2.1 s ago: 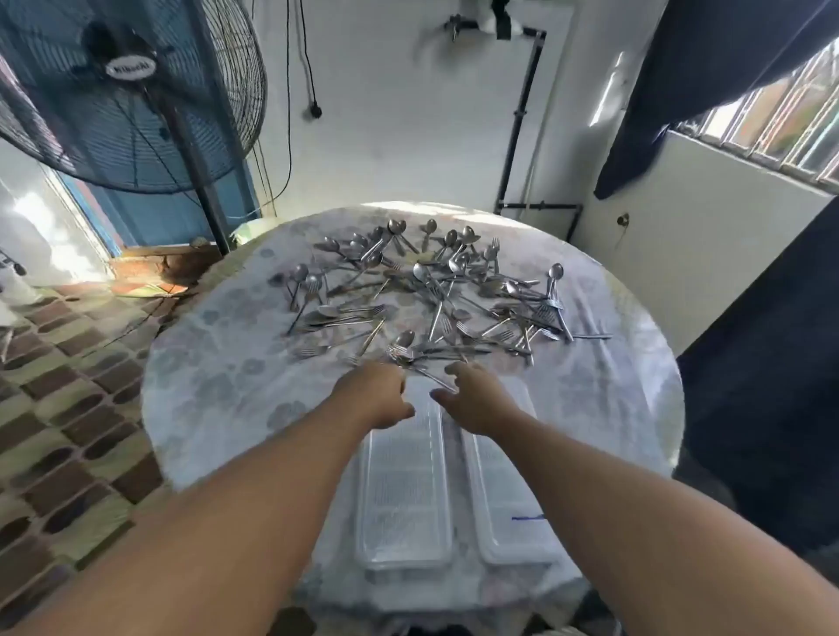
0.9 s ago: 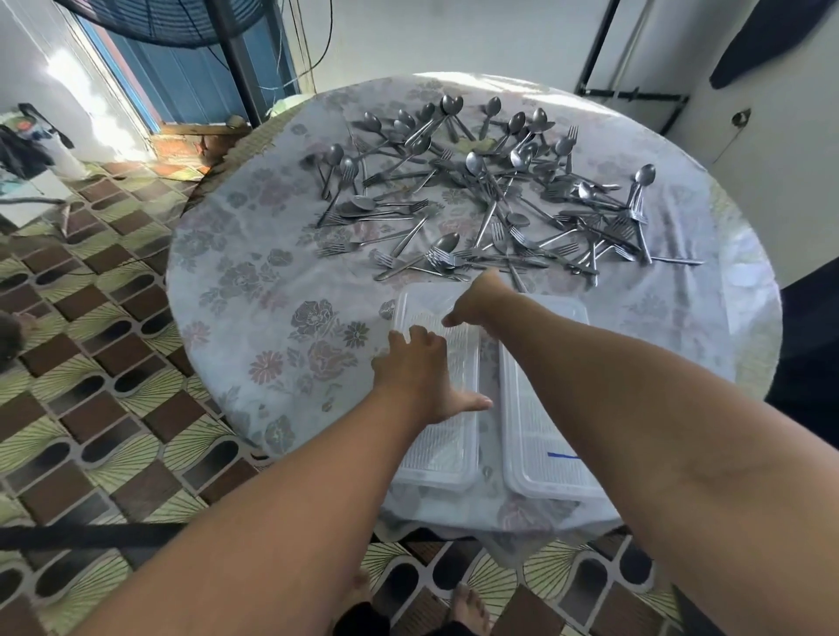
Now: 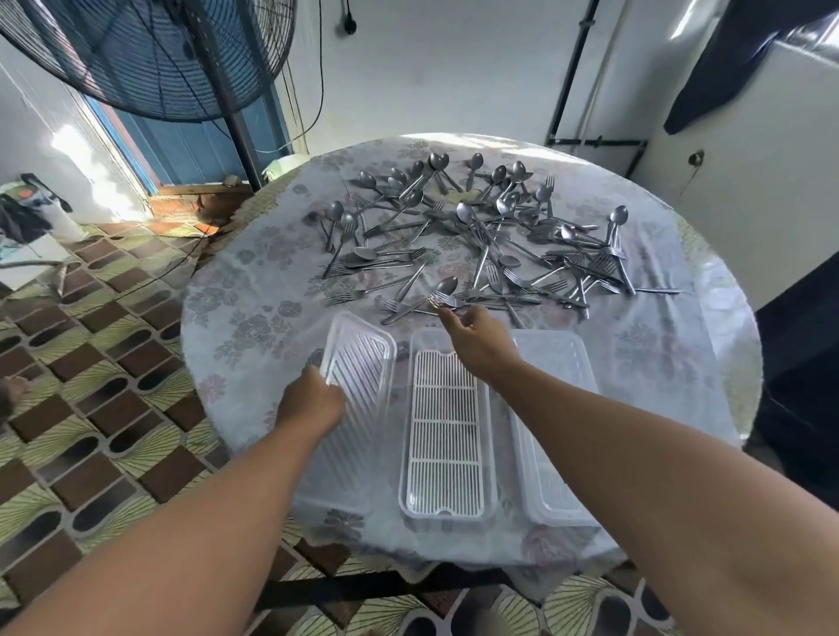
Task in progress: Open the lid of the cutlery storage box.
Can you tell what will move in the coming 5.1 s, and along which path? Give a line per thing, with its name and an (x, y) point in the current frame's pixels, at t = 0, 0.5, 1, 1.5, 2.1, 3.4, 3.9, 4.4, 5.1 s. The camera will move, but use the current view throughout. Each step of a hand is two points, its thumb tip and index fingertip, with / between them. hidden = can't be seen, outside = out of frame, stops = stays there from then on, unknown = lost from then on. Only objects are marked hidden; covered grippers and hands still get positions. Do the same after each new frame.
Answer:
clear ribbed plastic lid: (561, 426) (561, 426) (557, 426) (552, 426) (546, 418) (535, 411) (489, 372) (348, 384) (378, 420)
left hand: (329, 391)/(321, 384) (470, 361)/(463, 338) (589, 444)/(561, 393) (585, 447)/(560, 401) (644, 435)/(571, 382) (606, 408)/(578, 357) (489, 333)/(474, 309) (296, 358)/(302, 340) (297, 402)/(301, 399)
right hand: (441, 308)/(459, 329) (541, 349)/(555, 341) (568, 359)/(590, 341) (553, 346)/(567, 343) (568, 339)/(577, 343) (585, 353)/(572, 364) (590, 326)/(586, 323) (375, 329)/(380, 317) (330, 422)/(354, 373)

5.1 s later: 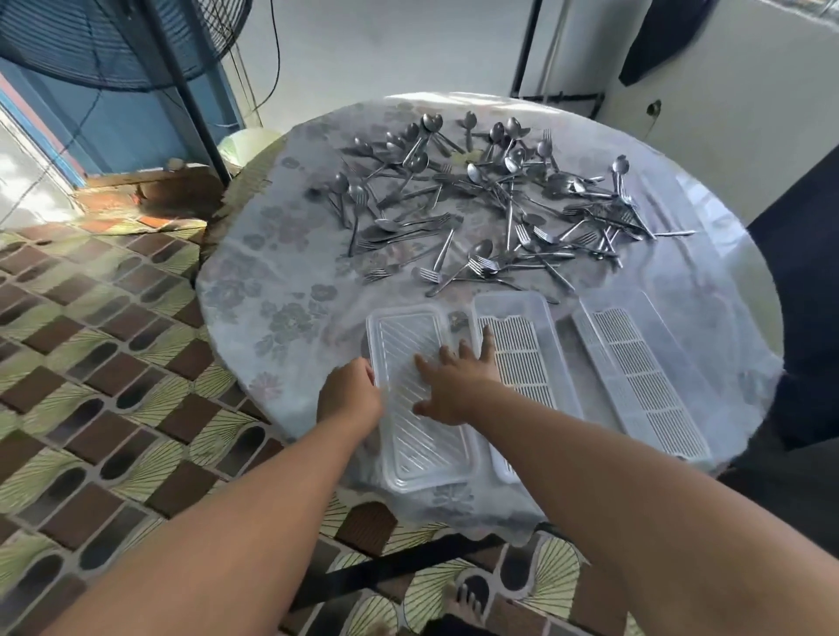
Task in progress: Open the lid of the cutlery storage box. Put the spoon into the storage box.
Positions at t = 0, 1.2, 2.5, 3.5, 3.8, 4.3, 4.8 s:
bunch of metal spoons: hidden (321, 175) (334, 163) (317, 161) (317, 167) (298, 156) (306, 175)
bunch of metal spoons: hidden (401, 218) (401, 218) (387, 211) (383, 218) (384, 197) (381, 202)
left hand: (369, 387)/(371, 383) (377, 241)/(370, 251) (351, 187)/(352, 190) (341, 196)/(326, 194) (336, 201)/(331, 196) (316, 186)/(309, 187) (325, 205)/(319, 210)
right hand: (409, 402)/(417, 349) (406, 246)/(412, 242) (427, 180)/(425, 182) (376, 204)/(378, 207) (372, 214)/(374, 218) (373, 197)/(377, 200) (373, 199)/(370, 203)

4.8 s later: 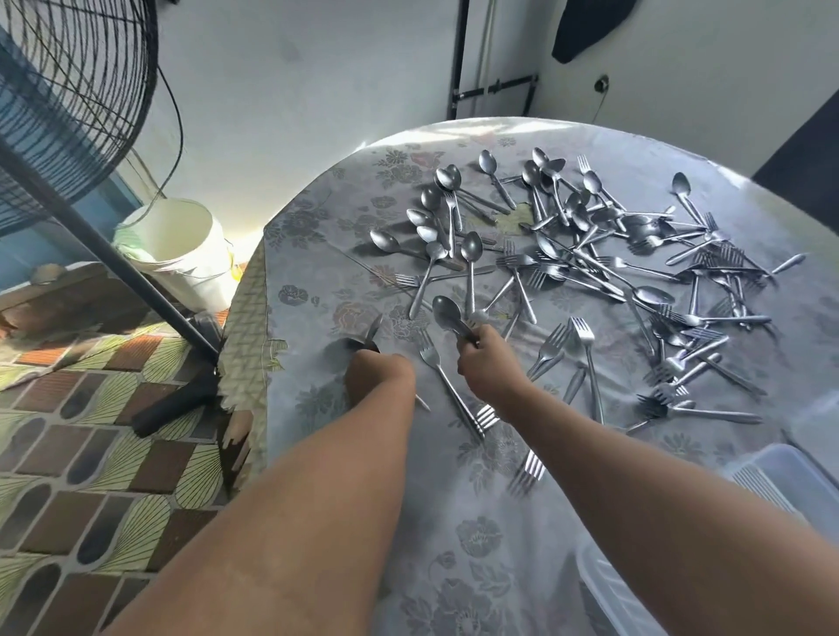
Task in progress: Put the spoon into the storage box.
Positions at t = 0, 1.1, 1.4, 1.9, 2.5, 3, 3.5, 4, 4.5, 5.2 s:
bunch of metal spoons: (375, 349) outside outside outside outside outside outside outside (834, 582) (814, 572)
bunch of metal spoons: (463, 330) (798, 487) outside (768, 547) (791, 540) (756, 524) (751, 533) (743, 525) (744, 532) (732, 530)
left hand: (388, 361)/(374, 364) (788, 445)/(765, 452) (827, 534)/outside (837, 603)/outside outside/(788, 561) (805, 554)/(795, 544) (792, 518)/(769, 523) (798, 550)/(779, 520) (796, 567)/(772, 491) outside/(766, 523)
right hand: (464, 339)/(459, 345) (792, 483)/(831, 498) outside (813, 574)/(812, 572) (809, 562)/(833, 581) (825, 560)/(802, 561) (800, 561)/(763, 479) (810, 567)/(768, 530) (807, 559)/(771, 501) (794, 556)/(753, 516)

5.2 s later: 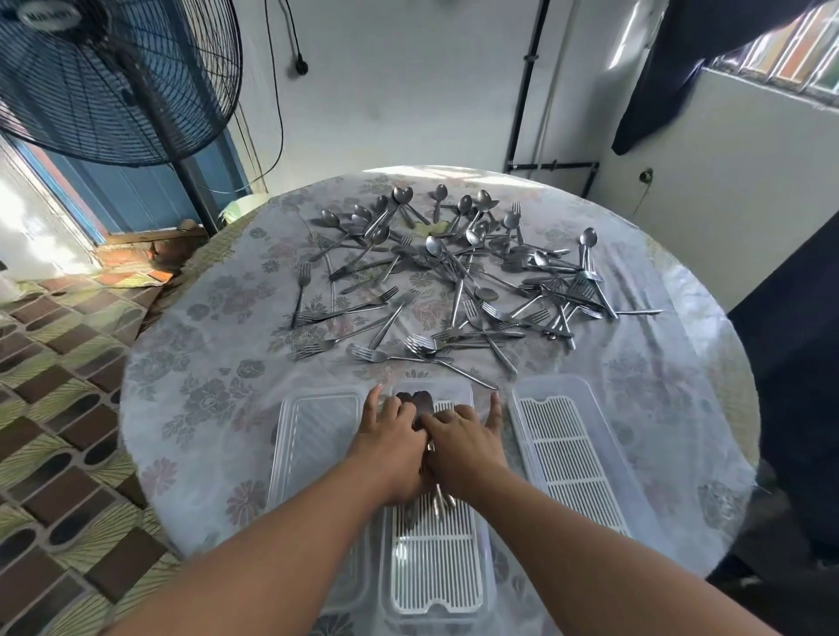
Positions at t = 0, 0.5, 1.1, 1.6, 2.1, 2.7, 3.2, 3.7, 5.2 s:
bunch of metal spoons: (413, 446) (412, 454) (437, 398) stops
bunch of metal spoons: (431, 452) (433, 456) (445, 396) stops
bunch of metal spoons: hidden hidden hidden hidden hidden hidden hidden (484, 268) (535, 248)
bunch of metal spoons: hidden hidden hidden hidden hidden hidden (492, 300) (520, 281) (568, 259)
left hand: (439, 464)/(425, 427) (433, 381)/(432, 378) (518, 340)/(515, 346) (511, 340)/(506, 345) (542, 315)/(536, 321) (482, 308)/(491, 305) (474, 290)/(471, 287) (494, 286)/(493, 272) (537, 245)/(535, 251)
right hand: (428, 452)/(420, 421) (440, 389)/(438, 373) (562, 328)/(564, 329) (569, 323)/(570, 323) (556, 325)/(562, 332) (521, 300)/(525, 300) (499, 303)/(505, 305) (511, 274)/(505, 272) (565, 269)/(566, 268)

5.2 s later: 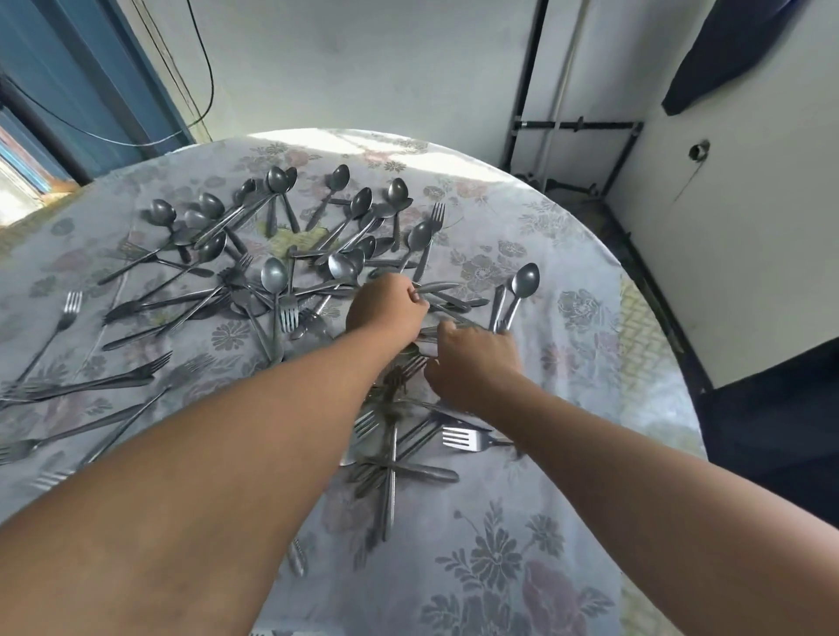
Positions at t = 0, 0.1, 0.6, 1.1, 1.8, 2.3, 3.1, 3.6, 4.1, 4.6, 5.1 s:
bunch of metal spoons: (413, 302) (421, 305) (395, 325) (380, 317) (386, 308) (398, 315) (318, 275) (105, 322) outside outside outside
bunch of metal spoons: (452, 334) (459, 335) (523, 311) (511, 301) (454, 310) (463, 289) (431, 283) (187, 354) outside outside outside
left hand: (418, 298)/(413, 307) (419, 311)/(413, 304) (393, 318)/(391, 320) (369, 291)/(369, 295) (390, 294)/(381, 298) (400, 323)/(384, 318) (313, 280)/(315, 283) (104, 335)/(116, 341) outside outside outside
right hand: (443, 351)/(448, 348) (452, 349)/(461, 361) (516, 319)/(523, 328) (496, 298)/(505, 327) (471, 318)/(474, 332) (464, 300)/(469, 313) (421, 294)/(434, 297) (195, 370)/(221, 372) outside/(11, 609) outside outside

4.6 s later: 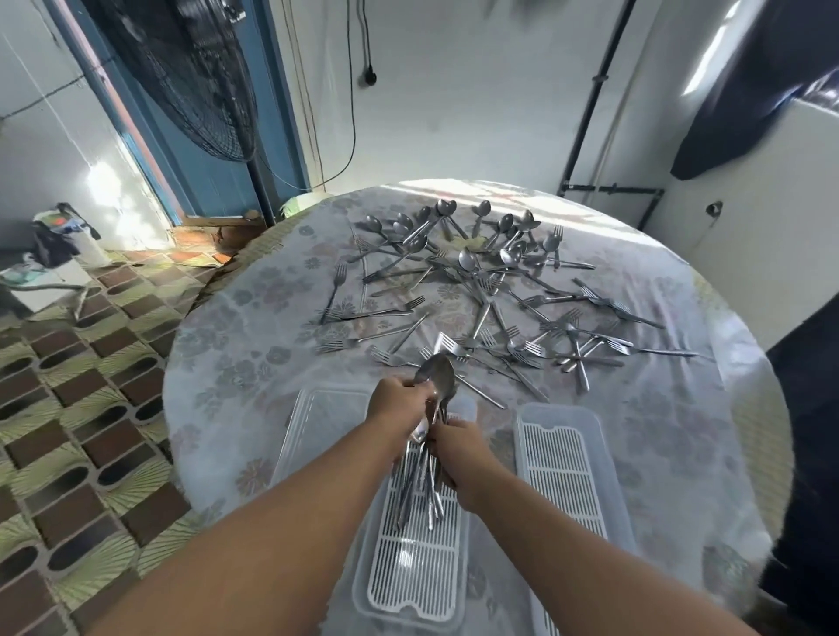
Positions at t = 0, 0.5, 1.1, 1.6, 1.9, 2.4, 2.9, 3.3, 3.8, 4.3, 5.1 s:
bunch of metal spoons: (417, 413) (402, 426) (399, 404) (385, 396) (379, 398) (405, 472) (409, 470) (411, 464) (413, 466) (418, 466) (406, 412)
bunch of metal spoons: (439, 422) (417, 459) (427, 461) (427, 463) (433, 478) (428, 479) (433, 476) (434, 472) (435, 468) (440, 468) (424, 425)
left hand: (429, 387)/(431, 393) (412, 433)/(401, 440) (400, 400)/(400, 407) (407, 398)/(405, 405) (377, 384)/(383, 393) (417, 442)/(407, 446) (430, 457)/(427, 400) (430, 465)/(431, 418) (425, 465)/(437, 421) (444, 457)/(442, 413) (303, 325)/(303, 332)
right hand: (431, 435)/(427, 443) (419, 471)/(415, 482) (422, 470)/(435, 455) (434, 436)/(436, 425) (503, 399)/(499, 397) (440, 431)/(446, 422) (434, 445)/(446, 413) (445, 442)/(448, 398) (446, 441)/(452, 400) (452, 440)/(455, 399) (341, 321)/(352, 323)

